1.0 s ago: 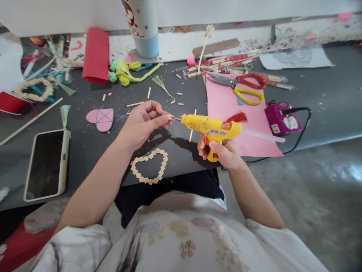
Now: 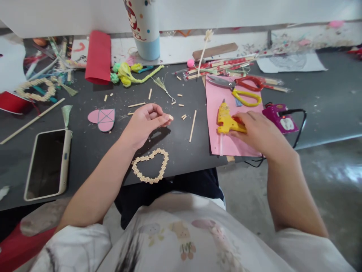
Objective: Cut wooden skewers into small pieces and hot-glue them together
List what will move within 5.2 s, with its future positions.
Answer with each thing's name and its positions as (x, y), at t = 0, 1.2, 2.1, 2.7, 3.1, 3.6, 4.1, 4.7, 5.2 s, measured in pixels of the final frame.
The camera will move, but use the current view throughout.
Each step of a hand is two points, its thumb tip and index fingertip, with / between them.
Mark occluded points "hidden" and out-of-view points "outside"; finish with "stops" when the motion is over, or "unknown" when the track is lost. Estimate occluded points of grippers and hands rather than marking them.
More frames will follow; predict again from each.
small cluster of glued skewer pieces: (171, 118) (169, 116) (167, 111) (166, 111) (168, 107) (167, 109) (166, 108) (165, 110) (167, 111)
short wooden skewer piece: (183, 116) (178, 112) (166, 109) (166, 110) (167, 105) (167, 108) (166, 107) (166, 108) (167, 110)
left hand: (171, 117)/(161, 115) (169, 116)/(160, 114) (169, 111)/(157, 109) (169, 113)/(157, 110) (169, 112)/(165, 107) (170, 114)/(165, 111) (169, 111)/(166, 110) (166, 109)/(165, 112) (167, 111)/(166, 114)
right hand: (229, 134)/(234, 119) (181, 110)/(180, 111) (171, 111)/(171, 110) (170, 112)/(171, 113) (169, 106)/(170, 107) (169, 110)/(170, 112) (167, 109)/(168, 111) (167, 110)/(169, 112) (168, 114)/(166, 108)

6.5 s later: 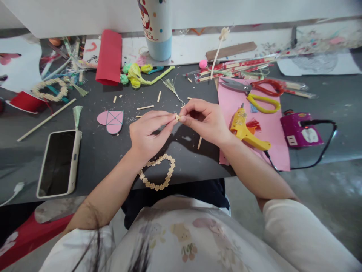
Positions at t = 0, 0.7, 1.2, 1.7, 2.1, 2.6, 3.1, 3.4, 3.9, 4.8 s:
left hand: (175, 122)/(179, 121) (174, 120)/(177, 118) (173, 120)/(175, 120) (174, 119)/(176, 119) (175, 119)/(176, 119) (175, 118)/(174, 119) (176, 120)/(176, 119) (179, 126)/(182, 118) (175, 116)/(173, 119) (174, 128)/(183, 113)

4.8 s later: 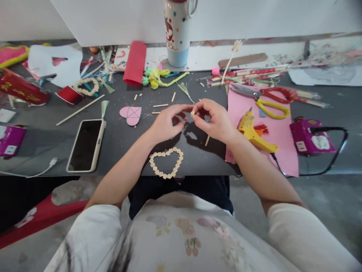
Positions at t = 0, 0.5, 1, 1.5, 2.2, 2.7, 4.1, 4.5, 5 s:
yellow hot glue gun: (251, 131) (251, 131) (251, 131) (251, 131) (251, 131) (251, 131) (247, 116) (237, 111) (233, 115)
left hand: (186, 122)/(195, 110) (186, 107)/(180, 120) (184, 111)/(184, 110) (187, 111)/(190, 117) (190, 114)/(189, 116) (191, 115)/(190, 119) (189, 110)/(190, 113) (188, 108)/(190, 108) (188, 109)/(189, 109)
right hand: (194, 118)/(194, 115) (194, 115)/(194, 113) (191, 116)/(192, 114) (192, 118)/(191, 115) (192, 118)/(190, 115) (225, 116)/(226, 116) (234, 128)/(228, 124) (233, 120)/(221, 127) (230, 124)/(223, 134)

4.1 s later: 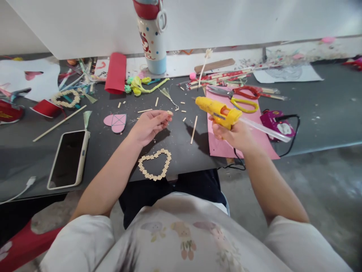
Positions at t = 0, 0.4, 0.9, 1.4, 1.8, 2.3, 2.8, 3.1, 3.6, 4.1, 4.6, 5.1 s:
yellow hot glue gun: (219, 113) (210, 109) (206, 112) (206, 112) (207, 112) (207, 112) (207, 112) (207, 112) (220, 117) (222, 120) (222, 117) (222, 117)
right hand: (211, 125)/(207, 122) (207, 117)/(200, 125) (205, 122)/(202, 131) (205, 122)/(202, 131) (205, 123)/(202, 130) (206, 123)/(203, 130) (206, 123)/(201, 130) (206, 123)/(201, 130) (214, 129)/(213, 123) (224, 128)/(223, 119) (188, 117)/(189, 120) (186, 117)/(187, 119)

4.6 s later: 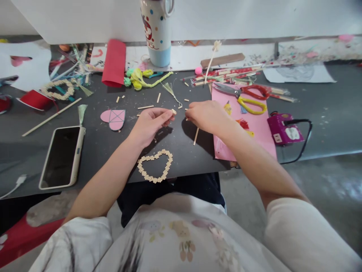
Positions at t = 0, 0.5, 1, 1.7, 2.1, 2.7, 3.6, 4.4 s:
short wooden skewer piece: (187, 119) (187, 117) (179, 108) (176, 109) (176, 111) (177, 111) (178, 115) (178, 112)
left hand: (174, 111)/(175, 114) (174, 111)/(175, 114) (174, 111)/(175, 113) (174, 111)/(175, 114) (175, 113)/(175, 114) (175, 118)/(175, 109) stops
right hand: (192, 116)/(193, 120) (190, 116)/(191, 118) (179, 110)/(181, 111) (178, 111)/(179, 112) (177, 113)/(179, 115) (178, 115)/(179, 112) (178, 120)/(181, 118) (179, 114)/(181, 114)

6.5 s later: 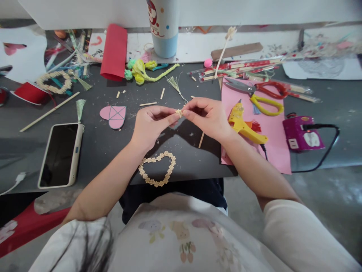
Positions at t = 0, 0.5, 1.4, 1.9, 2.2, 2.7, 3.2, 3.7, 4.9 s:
small cluster of glued skewer pieces: (179, 113) (177, 114) (179, 111) (176, 109) (173, 107) (174, 109) (180, 118) (186, 116) (188, 112)
left hand: (180, 115)/(178, 113) (182, 117)/(178, 114) (183, 117)/(180, 111) (177, 109)/(176, 109) (174, 106)/(175, 109) (174, 109)/(175, 112) (182, 116)/(179, 119) (185, 123)/(184, 123) (182, 119)/(181, 113)
right hand: (182, 112)/(182, 114) (182, 115)/(182, 115) (188, 111)/(197, 105) (191, 106)/(201, 108) (188, 111)/(194, 112) (189, 109)/(199, 121) (187, 118)/(182, 112) (187, 120)/(185, 115) (189, 115)/(186, 113)

